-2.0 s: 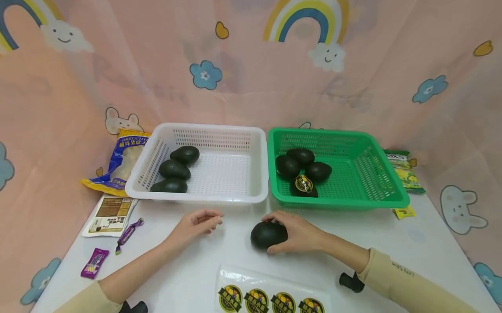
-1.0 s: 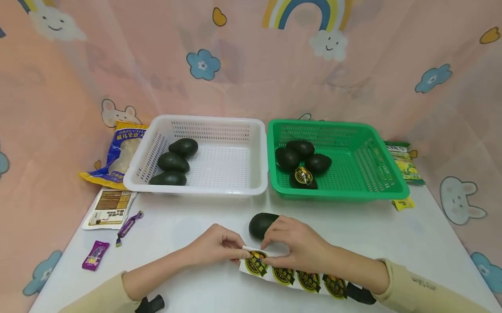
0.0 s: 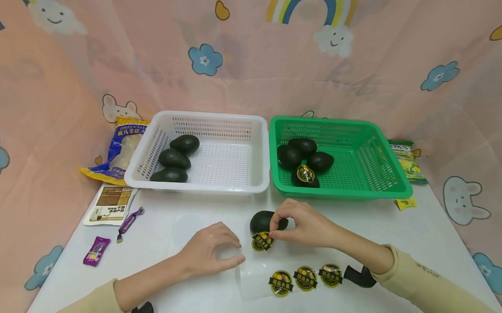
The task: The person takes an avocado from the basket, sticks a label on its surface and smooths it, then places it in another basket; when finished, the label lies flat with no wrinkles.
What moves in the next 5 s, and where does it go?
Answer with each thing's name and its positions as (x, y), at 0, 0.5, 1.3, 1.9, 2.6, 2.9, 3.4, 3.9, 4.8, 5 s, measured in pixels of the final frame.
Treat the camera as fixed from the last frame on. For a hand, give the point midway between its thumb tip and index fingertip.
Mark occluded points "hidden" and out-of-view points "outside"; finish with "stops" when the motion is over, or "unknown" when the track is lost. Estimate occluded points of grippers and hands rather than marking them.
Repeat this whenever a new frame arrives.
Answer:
dark green avocado: (268, 223) (268, 223) (267, 223) (284, 226) (293, 177) (289, 174) stops
dark green avocado: (184, 144) (184, 144) (184, 144) (184, 144) (184, 144) (184, 144) (184, 144) (184, 146) (205, 171) (208, 172)
round black and yellow sticker: (262, 241) (267, 223) (265, 224) (277, 226) hidden hidden hidden hidden hidden hidden
left hand: (246, 254) (259, 227) (266, 224) (289, 226) (303, 181) (247, 211) (213, 196) stops
right hand: (273, 236) (278, 226) (272, 222) (307, 196) (306, 198) (287, 213) (209, 147) (191, 142) (197, 163) (200, 170)

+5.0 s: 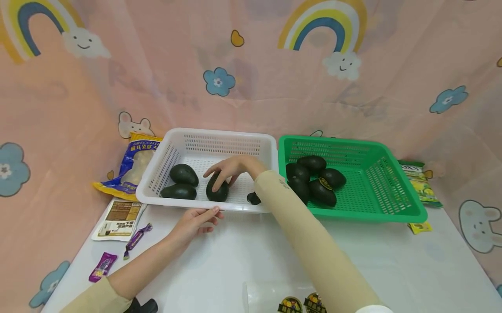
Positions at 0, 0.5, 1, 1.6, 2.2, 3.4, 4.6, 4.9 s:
dark green avocado: (217, 187) (228, 182) (280, 239) (288, 249) (287, 240) (286, 234) stops
white sticker backing sheet: (294, 297) (294, 297) (294, 297) (294, 297) (301, 302) (286, 273) (285, 280) (282, 281)
round black and yellow sticker: (289, 306) (289, 306) (289, 306) (289, 306) (289, 306) (273, 272) (273, 279) (272, 278)
round black and yellow sticker: (314, 303) (314, 303) (314, 303) (314, 303) (314, 303) (301, 278) (296, 289) (294, 288)
round black and yellow sticker: (344, 303) (344, 303) (344, 303) (344, 303) (344, 303) (333, 290) (322, 299) (319, 296)
left hand: (222, 213) (222, 213) (223, 212) (225, 212) (284, 298) (267, 265) (267, 265) (264, 269)
right hand: (209, 185) (225, 182) (276, 237) (283, 249) (283, 242) (278, 271) (272, 272) (276, 272)

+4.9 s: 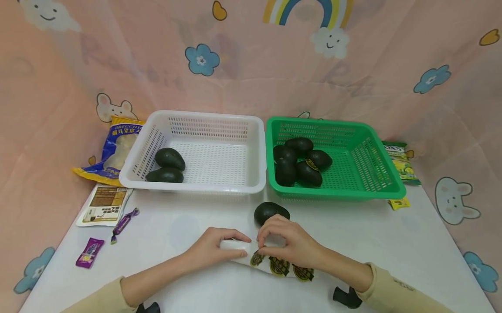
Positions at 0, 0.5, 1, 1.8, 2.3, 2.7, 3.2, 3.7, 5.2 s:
dark green avocado: (271, 215) (271, 215) (271, 215) (272, 215) (271, 213) (272, 213) (293, 226) (310, 182) (313, 184)
round black and yellow sticker: (258, 257) (264, 244) (268, 217) (271, 215) (270, 215) (270, 213) (291, 224) (313, 182) (315, 183)
left hand: (250, 249) (258, 241) (259, 219) (264, 219) (269, 217) (270, 215) (295, 226) (314, 183) (209, 199)
right hand: (261, 251) (265, 236) (277, 224) (283, 219) (277, 215) (281, 209) (303, 196) (303, 197) (181, 151)

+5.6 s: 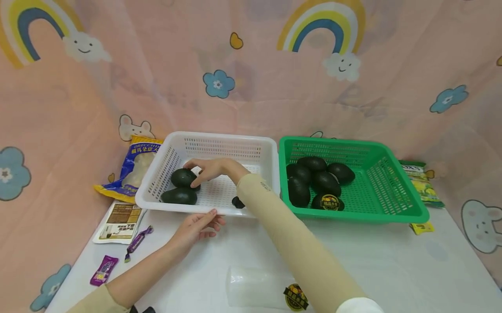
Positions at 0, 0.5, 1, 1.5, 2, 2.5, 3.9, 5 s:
dark green avocado: (185, 179) (191, 180) (204, 170) (270, 239) (286, 250) (287, 241) (287, 240) (286, 237)
white sticker backing sheet: (278, 290) (278, 290) (278, 290) (278, 290) (278, 290) (282, 288) (270, 283) (266, 285)
round black and yellow sticker: (296, 297) (296, 297) (296, 297) (296, 297) (296, 297) (296, 297) (287, 265) (284, 240)
round black and yellow sticker: (323, 298) (323, 298) (323, 298) (323, 298) (323, 298) (323, 298) (308, 285) (307, 288)
left hand: (222, 217) (221, 217) (221, 216) (221, 216) (232, 221) (287, 293) (278, 280) (281, 240)
right hand: (188, 177) (189, 178) (199, 169) (266, 234) (283, 249) (285, 242) (292, 258) (292, 243)

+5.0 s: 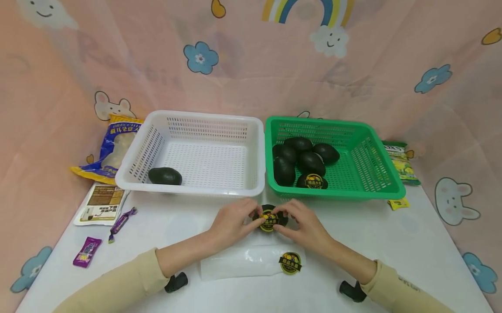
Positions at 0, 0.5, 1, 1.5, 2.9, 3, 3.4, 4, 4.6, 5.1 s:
dark green avocado: (270, 217) (270, 216) (273, 230) (305, 167) stops
dark green avocado: (165, 177) (165, 177) (165, 177) (165, 177) (165, 177) (165, 177) (169, 178) (249, 182) (270, 230) (270, 232)
round black and yellow sticker: (268, 220) (268, 217) (270, 230) (313, 166) (312, 158) stops
left hand: (265, 220) (267, 219) (276, 232) (305, 165) (213, 200) (213, 200) (212, 201) (214, 200) (220, 201) (269, 269)
right hand: (276, 223) (287, 212) (296, 195) (297, 198) (179, 161) (174, 167) (163, 181) (248, 180) (267, 228) (270, 224)

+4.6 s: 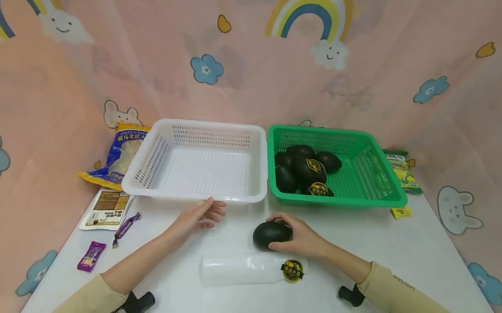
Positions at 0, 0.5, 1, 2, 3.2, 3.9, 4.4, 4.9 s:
dark green avocado: (272, 236) (272, 237) (273, 237) (266, 297) (268, 244) stops
white sticker backing sheet: (253, 270) (253, 271) (251, 268) (224, 253) (213, 229) stops
round black and yellow sticker: (292, 270) (292, 270) (289, 273) (266, 245) (274, 242) (268, 243) (269, 246) (266, 240)
left hand: (223, 207) (271, 275) (258, 271) (228, 246) (267, 250) (271, 243) (270, 248) (268, 246)
right hand: (269, 234) (272, 230) (283, 235) (274, 242) (280, 233) (271, 238) (272, 237) (282, 223)

